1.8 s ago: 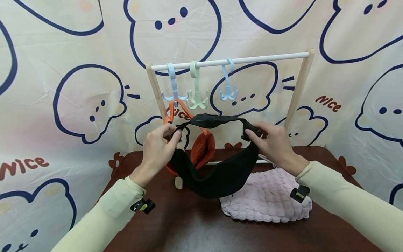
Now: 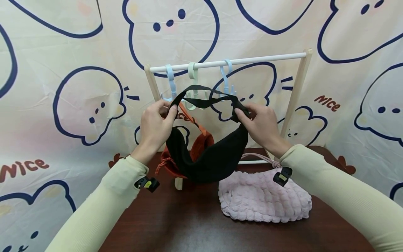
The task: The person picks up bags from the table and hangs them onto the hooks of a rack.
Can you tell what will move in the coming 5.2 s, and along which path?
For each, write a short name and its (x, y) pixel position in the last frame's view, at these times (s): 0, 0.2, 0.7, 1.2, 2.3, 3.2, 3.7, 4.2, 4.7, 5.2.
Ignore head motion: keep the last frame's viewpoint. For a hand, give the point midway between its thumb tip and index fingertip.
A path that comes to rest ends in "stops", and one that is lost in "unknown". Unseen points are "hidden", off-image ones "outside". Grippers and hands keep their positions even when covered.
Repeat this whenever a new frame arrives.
black shoulder bag: (209, 164) (208, 162) (207, 160) (207, 158) (206, 160) (203, 169) (203, 176) (204, 178) (205, 181) (205, 182)
left hand: (171, 107) (171, 105) (168, 100) (169, 101) (170, 103) (176, 110) (182, 117) (183, 120) (183, 125) (184, 130)
right hand: (233, 110) (232, 108) (231, 104) (233, 104) (230, 106) (224, 122) (222, 127) (221, 129) (221, 133) (220, 136)

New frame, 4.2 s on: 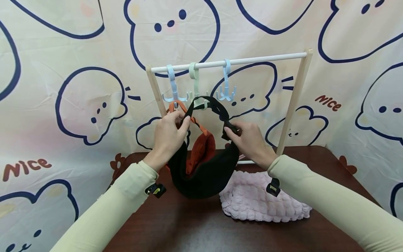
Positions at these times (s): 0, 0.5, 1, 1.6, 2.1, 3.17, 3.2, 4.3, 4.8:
left hand: (184, 120) (184, 125) (184, 130) (185, 129) (185, 132) (186, 138) (186, 139) (185, 141) (185, 142)
right hand: (222, 129) (222, 132) (221, 135) (220, 131) (219, 136) (216, 142) stops

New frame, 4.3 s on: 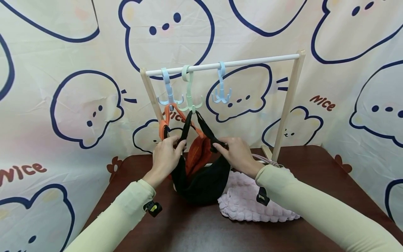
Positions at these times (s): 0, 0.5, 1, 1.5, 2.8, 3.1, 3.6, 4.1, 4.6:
right hand: (210, 143) (209, 143) (210, 143) (210, 142) (212, 142) (213, 142) (216, 142) (219, 143) (220, 146)

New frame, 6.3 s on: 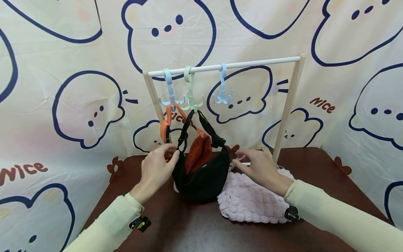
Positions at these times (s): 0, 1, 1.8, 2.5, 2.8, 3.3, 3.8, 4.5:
left hand: (174, 150) (187, 158) (193, 168) (202, 179) (207, 181) (216, 185) (224, 187) (232, 187)
right hand: (230, 158) (232, 165) (241, 168) (248, 174) (252, 175) (257, 176) (260, 176) (265, 172)

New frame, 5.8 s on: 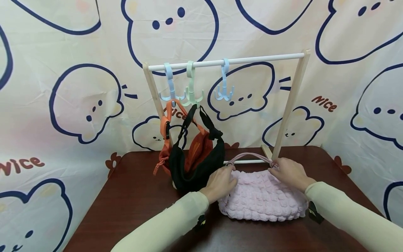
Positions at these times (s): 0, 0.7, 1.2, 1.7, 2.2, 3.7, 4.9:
pink quilted handbag: (262, 195) (262, 195) (262, 195) (262, 195) (262, 195) (262, 195) (262, 216)
left hand: (231, 174) (233, 169) (230, 168) (230, 167) (231, 165) (229, 169) (225, 180)
right hand: (267, 167) (266, 168) (267, 168) (268, 168) (268, 166) (269, 168) (269, 179)

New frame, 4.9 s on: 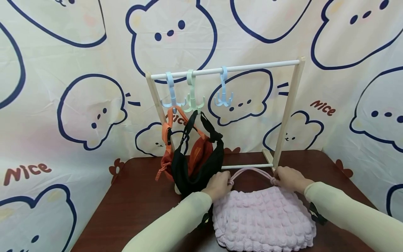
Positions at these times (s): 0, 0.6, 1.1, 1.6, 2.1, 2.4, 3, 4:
pink quilted handbag: (263, 219) (262, 228) stops
left hand: (226, 184) (222, 193) (222, 199) stops
right hand: (270, 182) (267, 192) (269, 198) stops

